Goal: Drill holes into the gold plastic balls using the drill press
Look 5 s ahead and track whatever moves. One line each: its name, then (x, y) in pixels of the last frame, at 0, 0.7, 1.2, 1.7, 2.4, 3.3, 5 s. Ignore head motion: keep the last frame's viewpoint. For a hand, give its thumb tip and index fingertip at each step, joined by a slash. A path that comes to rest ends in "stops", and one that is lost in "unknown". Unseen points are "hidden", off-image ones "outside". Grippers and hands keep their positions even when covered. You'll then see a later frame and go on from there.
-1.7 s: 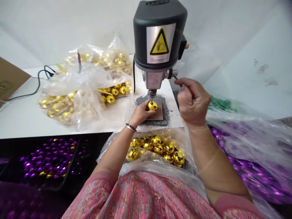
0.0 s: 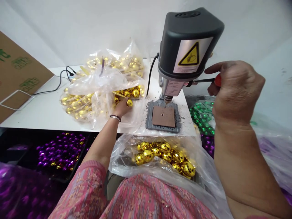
drill press lever with red knob: (208, 80) (208, 81) (210, 81) (211, 82) (202, 88) (198, 93) hidden
gold plastic ball: (130, 103) (153, 118) (157, 110) (162, 110) (164, 112) (164, 112) (132, 189)
left hand: (131, 107)/(129, 99) (155, 118)/(155, 113) (162, 113)/(157, 105) (165, 116)/(161, 105) (165, 118)/(162, 104) (166, 119)/(162, 106) (117, 194)/(127, 176)
right hand: (224, 65)/(203, 74) (223, 63)/(206, 75) (225, 61)/(212, 81) (226, 63)/(210, 81) (205, 93)/(195, 97) (202, 99)/(190, 101) unknown

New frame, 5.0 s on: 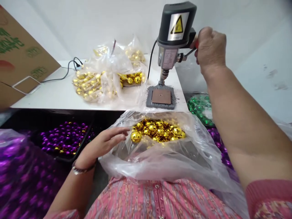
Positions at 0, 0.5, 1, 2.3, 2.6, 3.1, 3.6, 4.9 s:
drill press lever with red knob: hidden hidden (189, 49) (191, 48) (191, 49) (192, 42) (191, 44) (187, 60)
gold plastic ball: hidden hidden hidden (156, 92) (159, 91) (158, 90) (160, 89) (162, 91)
left hand: (125, 136)/(131, 131) (138, 124)/(142, 122) (129, 84)/(128, 78) (157, 95)/(154, 89) (160, 93)/(159, 87) (159, 89)/(157, 87) (163, 92)/(160, 87) (164, 95)/(163, 89)

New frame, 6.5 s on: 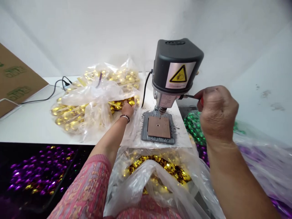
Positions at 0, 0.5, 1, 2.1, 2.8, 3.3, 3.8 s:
drill press lever with red knob: (193, 97) (194, 96) (197, 93) (193, 104) (190, 105) (196, 94) (195, 96)
gold plastic ball: (131, 102) (139, 120) hidden (162, 123) (160, 124) hidden hidden
left hand: (135, 105)/(129, 102) (136, 117)/(138, 114) unknown
right hand: (209, 88)/(196, 98) (210, 84)/(200, 98) (209, 72)/(201, 89) (199, 107)/(192, 111) (203, 106)/(191, 110) (213, 78)/(197, 92) (212, 82)/(200, 97)

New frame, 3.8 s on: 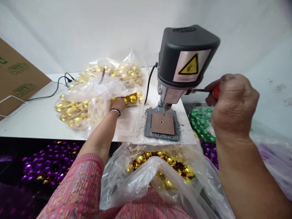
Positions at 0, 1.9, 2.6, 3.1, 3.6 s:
drill press lever with red knob: (204, 91) (207, 80) (201, 101) (200, 97) (206, 84)
left hand: (126, 101)/(125, 101) (165, 125)/(162, 111) (165, 125)/(162, 112) (166, 125)/(162, 112) (148, 119)/(149, 115)
right hand: (227, 74)/(210, 92) (229, 43)/(217, 66) (205, 107)/(197, 108) (213, 94)/(201, 102) (228, 59)/(207, 77)

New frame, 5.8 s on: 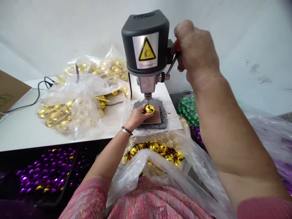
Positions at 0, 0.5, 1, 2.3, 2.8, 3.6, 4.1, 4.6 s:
drill press lever with red knob: hidden (171, 83) (169, 85) (172, 69) (173, 70) (173, 73) (173, 72) (171, 83)
gold plastic ball: hidden hidden (125, 94) (125, 94) (121, 92) (141, 109) (149, 110) (149, 110)
left hand: (152, 114)/(148, 104) (152, 114)/(148, 104) (152, 115)/(151, 108) (119, 98)/(121, 96) (127, 91)/(126, 92) (146, 110)/(143, 107) (151, 115)/(149, 104) (152, 115)/(148, 104)

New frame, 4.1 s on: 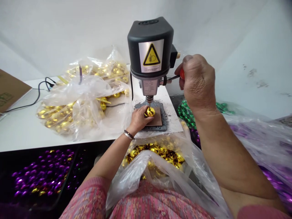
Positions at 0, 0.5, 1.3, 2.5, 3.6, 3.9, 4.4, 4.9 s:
drill press lever with red knob: (175, 77) (174, 87) (170, 91) (174, 78) (175, 78) stops
gold plastic ball: hidden hidden hidden hidden (139, 116) (145, 113) (148, 111) (151, 111)
left hand: (151, 117)/(149, 107) (152, 117)/(149, 106) (152, 118)/(149, 106) (108, 105)/(106, 101) (142, 120)/(139, 107) (146, 118)/(142, 109) (148, 117)/(149, 109) (150, 118)/(151, 106)
right hand: (187, 54)/(180, 74) (177, 87)/(175, 94) (174, 103)/(170, 104) (190, 59)/(178, 77) (189, 55)/(180, 76) (187, 45)/(179, 71) (186, 47)/(180, 72) (186, 52)/(180, 74)

